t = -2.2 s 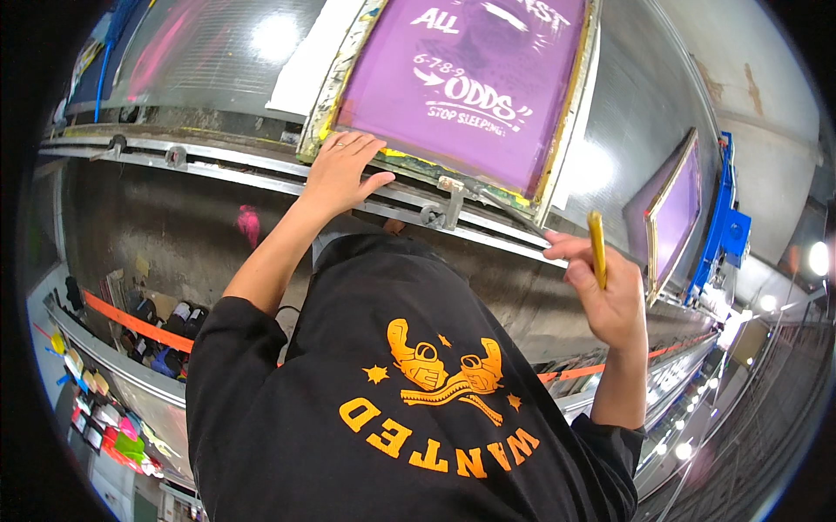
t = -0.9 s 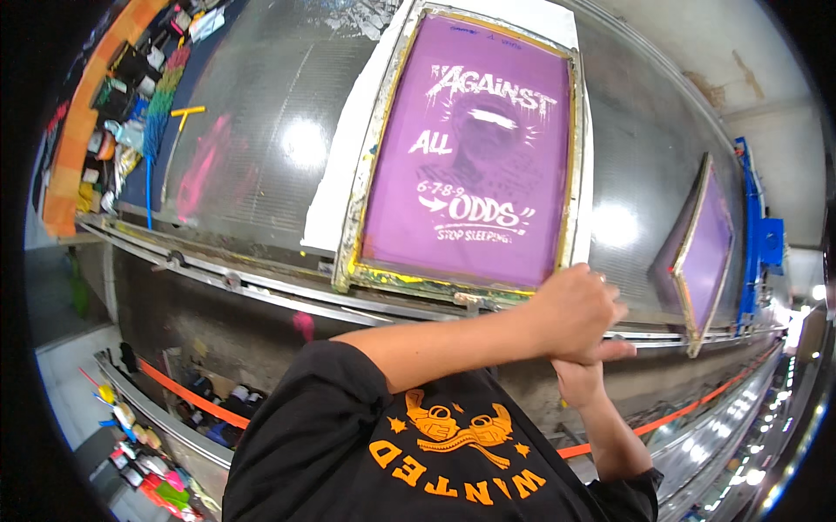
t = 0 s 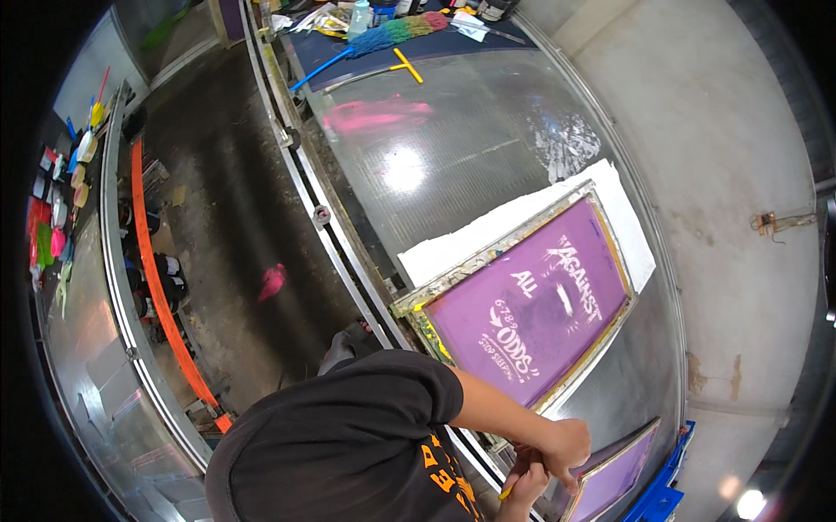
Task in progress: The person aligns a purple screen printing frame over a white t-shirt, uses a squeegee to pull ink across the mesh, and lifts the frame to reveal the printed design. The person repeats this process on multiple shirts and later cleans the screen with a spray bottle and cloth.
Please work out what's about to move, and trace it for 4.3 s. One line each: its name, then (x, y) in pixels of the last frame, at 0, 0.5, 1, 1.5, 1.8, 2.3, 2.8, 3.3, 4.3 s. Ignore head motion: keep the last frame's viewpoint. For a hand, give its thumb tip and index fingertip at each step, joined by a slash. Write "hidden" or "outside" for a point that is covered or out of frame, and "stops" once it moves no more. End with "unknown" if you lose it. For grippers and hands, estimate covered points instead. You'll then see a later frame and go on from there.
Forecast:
yellow T-handle socket wrench: (512, 483) (493, 493) (543, 469) (441, 137) (388, 116) (380, 119) stops
left hand: (569, 494)/(554, 458) (570, 494)/(545, 468) (513, 441)/(517, 428) (431, 174)/(430, 175) (377, 140)/(374, 144) (418, 163)/(414, 154) (494, 255)/(488, 229) (492, 240)/(484, 216) (479, 243)/(471, 220)
right hand: (535, 450)/(530, 445) (517, 465)/(524, 457) (574, 481)/(555, 469) (527, 451)/(507, 445) (493, 454)/(481, 450) (486, 441)/(477, 440) (546, 399)/(556, 402) (562, 374)/(571, 381) (552, 384)/(567, 388)

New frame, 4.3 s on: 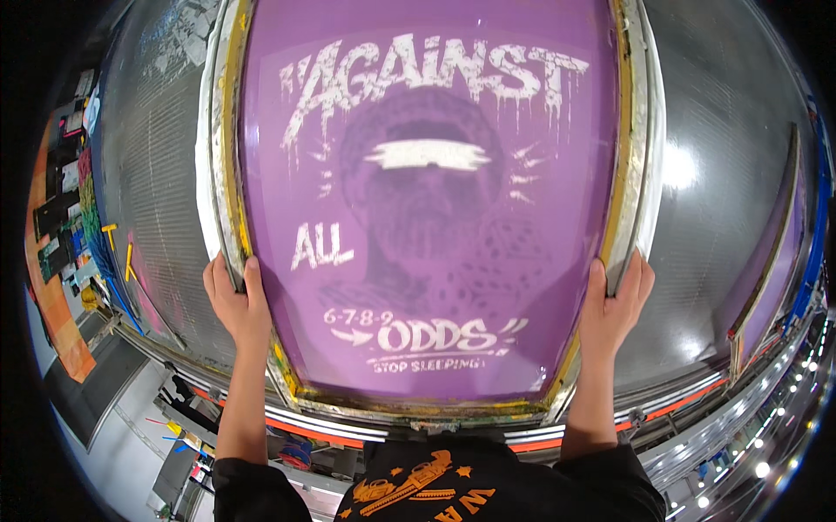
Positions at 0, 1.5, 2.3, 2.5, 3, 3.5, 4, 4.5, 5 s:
purple screen printing frame with white lettering: (428, 196) (426, 197) (425, 197) (424, 197) (423, 194) (410, 190) (407, 191) (412, 187) (413, 188)
right hand: (596, 265)/(633, 246) (451, 241)/(464, 182) (446, 248)/(452, 189) (448, 241)/(465, 175) (450, 241)/(474, 173) (373, 240)/(372, 181) (362, 232)/(380, 167) stops

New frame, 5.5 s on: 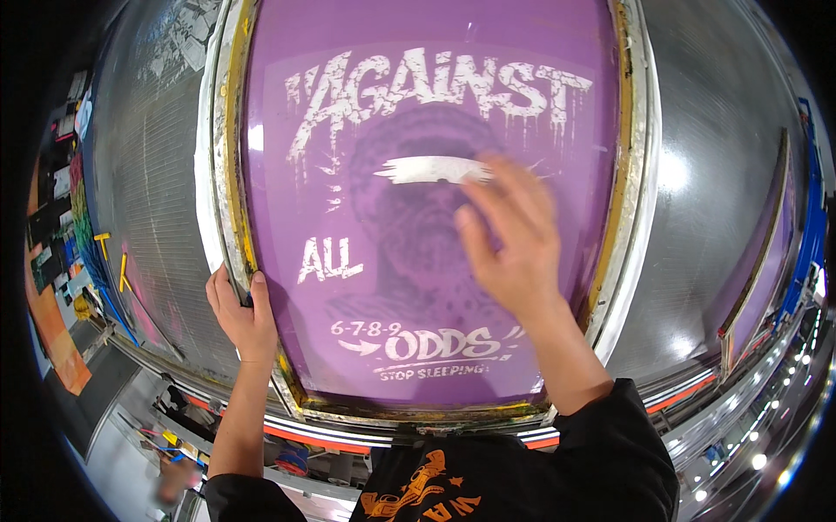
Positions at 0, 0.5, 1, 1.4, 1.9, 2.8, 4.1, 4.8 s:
purple screen printing frame with white lettering: (428, 206) (424, 211) (417, 188) (422, 196) (435, 219) (433, 192) (262, 457) (303, 456)
yellow T-handle socket wrench: (141, 305) (141, 305) (141, 305) (141, 305) (141, 305) (141, 305) (375, 505) outside
left hand: (254, 275)/(226, 263) (253, 278)/(221, 266) (252, 267)/(217, 258) (256, 259)/(222, 248) (251, 255)/(216, 244) (279, 247)/(252, 239) (315, 475)/(303, 460) (283, 454)/(292, 423)
right hand: (453, 225)/(457, 191) (457, 220)/(467, 166) (447, 239)/(484, 151) (468, 222)/(502, 163) (603, 192)/(650, 174) (606, 166)/(637, 152) (411, 516)/(424, 513) outside

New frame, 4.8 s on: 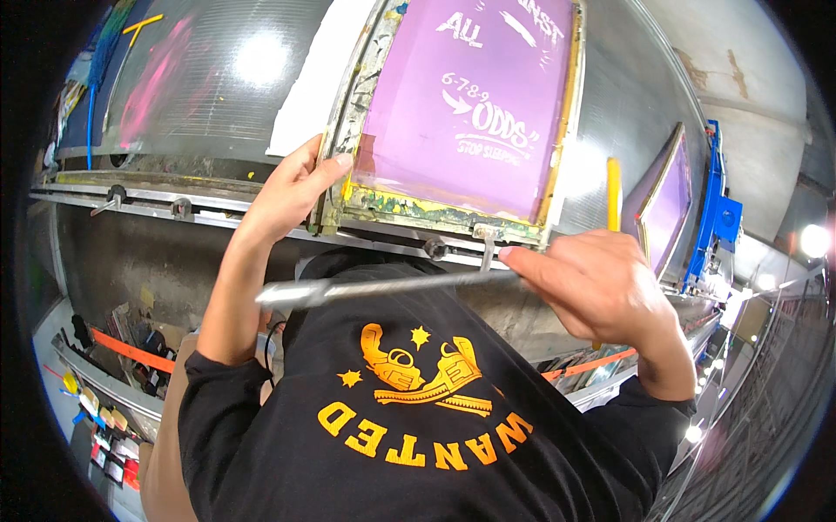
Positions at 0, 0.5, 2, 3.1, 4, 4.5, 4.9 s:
purple screen printing frame with white lettering: (486, 52) (513, 58) (460, 113) (473, 66) (464, 78) stops
yellow T-handle socket wrench: (470, 278) (496, 281) (576, 152) (566, 146) (572, 134) stops
left hand: (349, 156)/(357, 145) (372, 150)/(372, 137) (330, 114)/(304, 103) (510, 100)/(519, 67) (481, 80)/(481, 48) unknown
right hand: (539, 283)/(515, 260) (578, 301)/(552, 278) (554, 146)/(562, 164) (547, 161)/(555, 173) (552, 169)/(558, 182) stops

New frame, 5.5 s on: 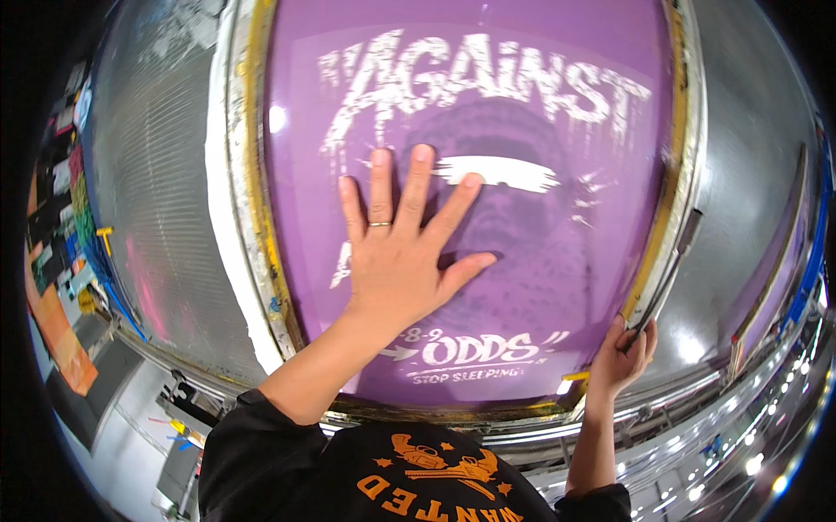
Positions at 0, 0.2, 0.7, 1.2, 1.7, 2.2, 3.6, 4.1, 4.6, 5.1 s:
purple screen printing frame with white lettering: (477, 209) (467, 210) (468, 213) (470, 209) (481, 232) (479, 244) stops
yellow T-handle socket wrench: (653, 304) (648, 306) (643, 308) (619, 307) (638, 322) outside outside outside (495, 513) (497, 509)
left hand: (486, 256)/(470, 182) (526, 285)/(536, 207) (560, 273)/(567, 194) (542, 258)/(555, 195) (464, 361)/(462, 324) (461, 373)/(454, 338) outside outside/(534, 516) outside/(503, 517) outside/(511, 514)
right hand: (621, 321)/(621, 348) (617, 321)/(620, 349) (614, 323)/(619, 352) (606, 314)/(611, 341) (634, 317)/(634, 315) outside outside (505, 508)/(516, 503) (500, 498)/(513, 495) (505, 487)/(520, 484)

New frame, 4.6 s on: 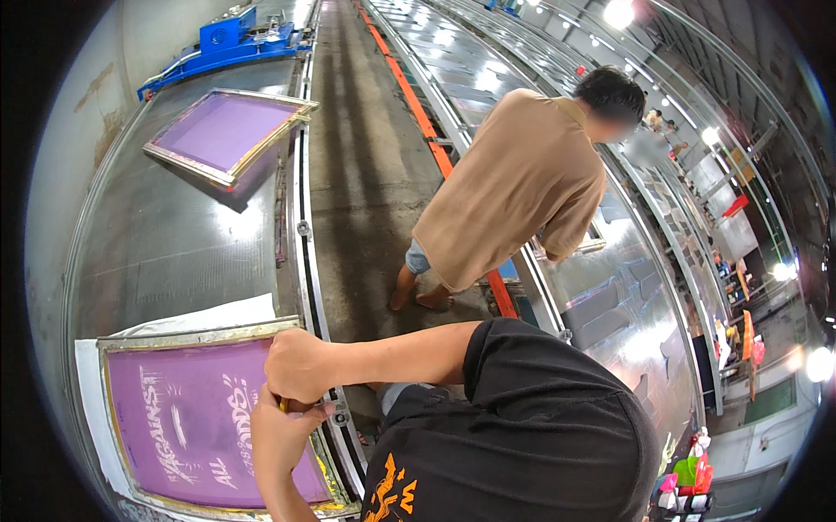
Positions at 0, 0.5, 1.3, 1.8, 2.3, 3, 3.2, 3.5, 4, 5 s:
purple screen printing frame with white lettering: (202, 424) (202, 424) (202, 424) (206, 435) (199, 432) (199, 432) (199, 432) (199, 432) (199, 432) (199, 467)
yellow T-handle socket wrench: (285, 405) (278, 406) (285, 409) (291, 422) (294, 430) (255, 441) (249, 447) (296, 414) (299, 361) (365, 441)
left hand: (325, 410)/(292, 394) (312, 409)/(281, 391) (351, 462)/(318, 460) (330, 467)/(315, 464) (255, 389)/(228, 379) (222, 392)/(219, 378) (216, 458)/(212, 439) (300, 466)/(291, 455) (287, 476)/(283, 462) outside
right hand: (297, 394)/(294, 383) (283, 395)/(279, 383) (292, 406)/(292, 376) (295, 417)/(308, 389) (305, 449)/(313, 436) (284, 453)/(287, 442) (280, 456)/(283, 443) (422, 348)/(310, 421) (402, 283)/(306, 398) (321, 385)/(320, 420)

